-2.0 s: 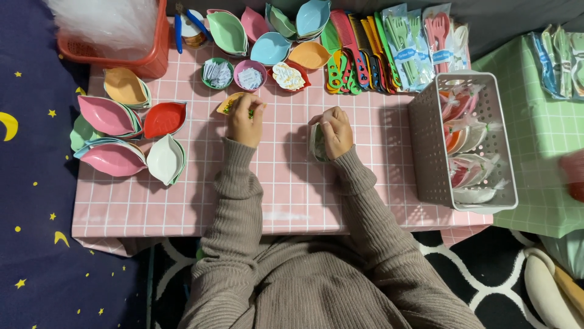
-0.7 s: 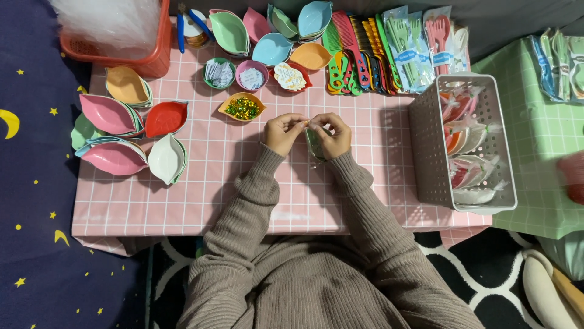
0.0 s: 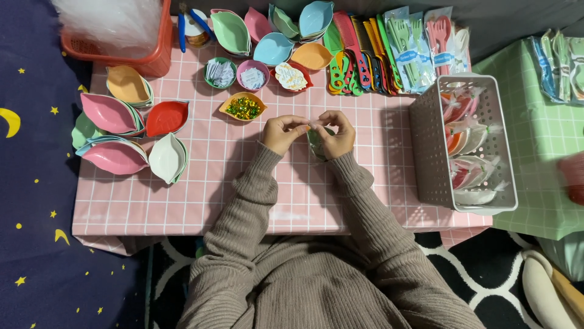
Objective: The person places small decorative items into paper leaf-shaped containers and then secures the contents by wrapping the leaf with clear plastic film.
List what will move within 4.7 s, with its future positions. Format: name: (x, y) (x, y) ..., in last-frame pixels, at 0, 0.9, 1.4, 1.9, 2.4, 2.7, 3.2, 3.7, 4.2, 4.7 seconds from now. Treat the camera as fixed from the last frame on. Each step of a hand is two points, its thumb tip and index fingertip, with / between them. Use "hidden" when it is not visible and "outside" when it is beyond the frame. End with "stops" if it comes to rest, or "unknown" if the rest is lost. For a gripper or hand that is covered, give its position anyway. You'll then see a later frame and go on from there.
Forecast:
green leaf dish wrapped in clear plastic: (317, 143) (313, 147) (310, 147) (309, 155) (309, 156) (309, 154) (304, 154) (303, 150) (303, 154) (307, 155)

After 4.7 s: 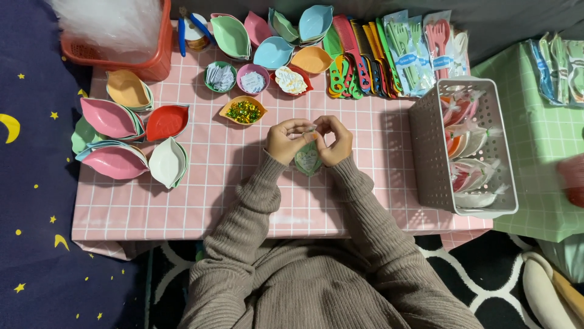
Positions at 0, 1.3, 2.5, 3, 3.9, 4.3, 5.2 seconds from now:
green leaf dish wrapped in clear plastic: (308, 159) (312, 165) (312, 159) (311, 149) (308, 139) (310, 146) (403, 175)
small metallic twist tie: (308, 133) hidden hidden (316, 124) (307, 112) hidden hidden
left hand: (318, 135)/(312, 122) (308, 140)/(310, 127) (314, 134)/(315, 129) (311, 125)/(313, 120) (299, 119)/(301, 107) (302, 117)/(301, 113) (307, 125)/(308, 121)
right hand: (313, 130)/(314, 124) (315, 124)/(314, 129) (317, 125)/(316, 118) (324, 117)/(327, 107) (315, 122)/(316, 111) (310, 128)/(309, 122) (417, 182)/(426, 158)

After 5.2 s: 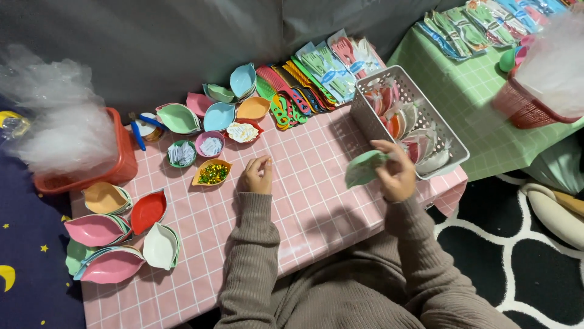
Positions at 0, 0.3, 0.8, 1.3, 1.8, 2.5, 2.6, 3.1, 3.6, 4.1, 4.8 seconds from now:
green leaf dish wrapped in clear plastic: (365, 168) (462, 145) (434, 155) (444, 158) (426, 160) (426, 160) (424, 161) (427, 161) (426, 164) (422, 167) (422, 167)
left hand: (271, 162)/(270, 158) (267, 164)/(271, 159) (267, 164)/(271, 159) (270, 164)/(274, 160) (270, 163)/(274, 160) (270, 164)/(275, 161) (270, 165)/(275, 161) (270, 165)/(275, 161) (271, 164)/(274, 160) (259, 166)/(261, 157) (103, 180)/(86, 182)
right hand: (379, 168)/(374, 146) (484, 155)/(483, 133) (447, 158)/(441, 138) (442, 154)/(455, 140) (413, 166)/(431, 158) (426, 168)/(430, 162) (427, 168)/(429, 164) (434, 163)/(422, 146) (431, 155)/(428, 161) (342, 168)/(338, 159) (279, 179)/(277, 160)

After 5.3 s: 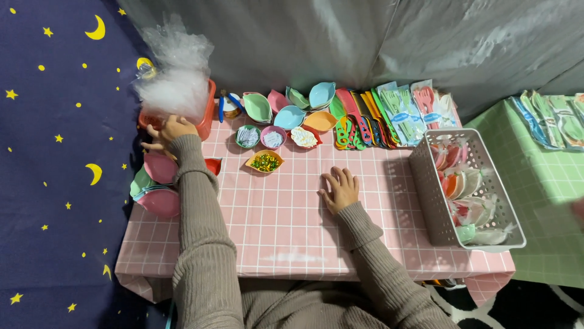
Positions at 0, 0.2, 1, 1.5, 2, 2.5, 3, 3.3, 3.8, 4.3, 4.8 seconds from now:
clear plastic bag: hidden hidden (153, 91) (144, 88) (246, 122) (294, 142) (311, 157) (316, 160) (308, 178) (311, 186) (313, 189)
left hand: (180, 117)/(181, 115) (164, 114)/(167, 111) (151, 104)/(142, 93) (121, 89)/(121, 81) (239, 97)/(239, 94) (292, 142)/(266, 123) (303, 154)/(302, 156) (312, 164)/(308, 168) (297, 153)/(293, 156) (296, 155)/(295, 149) (288, 165)/(292, 158)
right hand: (319, 191)/(323, 175) (319, 192)/(323, 176) (319, 191)/(321, 175) (321, 191)/(323, 176) (321, 161)/(317, 154) (323, 145)/(323, 143) (323, 151)/(322, 150) (328, 148)/(327, 141) (309, 163)/(309, 152) (314, 160)/(314, 153) (315, 162)/(313, 149)

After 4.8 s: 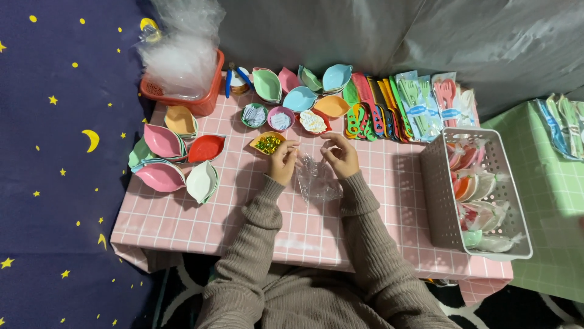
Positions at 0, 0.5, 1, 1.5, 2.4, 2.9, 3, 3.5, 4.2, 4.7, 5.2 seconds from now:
white leaf dish: (201, 181) (201, 181) (201, 181) (205, 163) (298, 139) (301, 139) (302, 140) (306, 144) (311, 146) (314, 146) (315, 154)
clear plastic bag: (317, 177) (321, 177) (322, 177) (319, 174) (315, 185) (313, 181) (314, 181) (324, 181) (327, 183) (329, 186) (326, 192)
left hand: (293, 150)/(298, 143) (214, 168)/(216, 161) (199, 179)/(189, 171) (188, 160)/(186, 159) (290, 139)/(286, 126) (293, 142)/(290, 129) (295, 145)/(292, 134) (298, 149)/(295, 140) (300, 150)/(299, 138) (315, 163)/(308, 138) (312, 164)/(312, 142)
right hand: (322, 149)/(322, 135) (325, 147)/(326, 136) (326, 147)/(326, 137) (325, 147)/(325, 139) (311, 161)/(312, 157) (315, 158)/(318, 156) (315, 158)/(319, 156) (320, 156)/(321, 154) (325, 149)/(328, 148) (328, 148)/(331, 145) (326, 153)/(324, 139)

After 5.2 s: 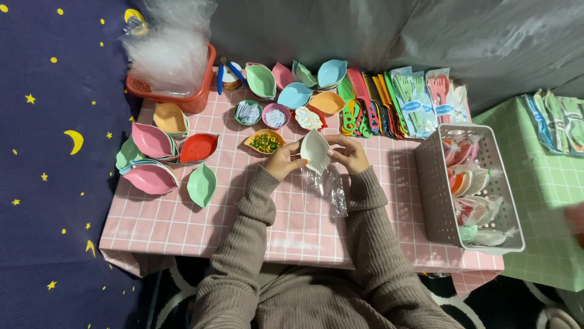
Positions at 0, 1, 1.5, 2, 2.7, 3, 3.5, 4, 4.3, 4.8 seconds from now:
white leaf dish: (315, 151) (298, 166) (298, 165) (299, 164) (299, 165) (300, 165) (299, 163) (297, 163) (296, 160) (307, 164)
clear plastic bag: (326, 189) (303, 202) (304, 201) (304, 201) (305, 202) (305, 202) (306, 201) (307, 198) (307, 196) (315, 200)
small white paper tag: hidden (304, 113) (305, 112) (320, 109) (321, 110) (321, 117) (308, 136) (296, 152) (295, 156) (308, 165)
left hand: (311, 161)/(309, 138) (291, 174)/(290, 145) (291, 174)/(289, 147) (293, 172)/(290, 147) (293, 174)/(290, 148) (293, 174)/(290, 148) (294, 173)/(288, 149) (291, 169)/(285, 144) (289, 166)/(283, 143) (301, 169)/(299, 148)
right hand: (325, 150)/(323, 135) (300, 119)/(302, 105) (301, 122)/(303, 103) (322, 107)/(323, 103) (329, 109)/(328, 108) (323, 115)/(325, 101) (316, 132)/(317, 129) (304, 152)/(299, 147) (300, 152)/(298, 146) (316, 172)/(308, 143)

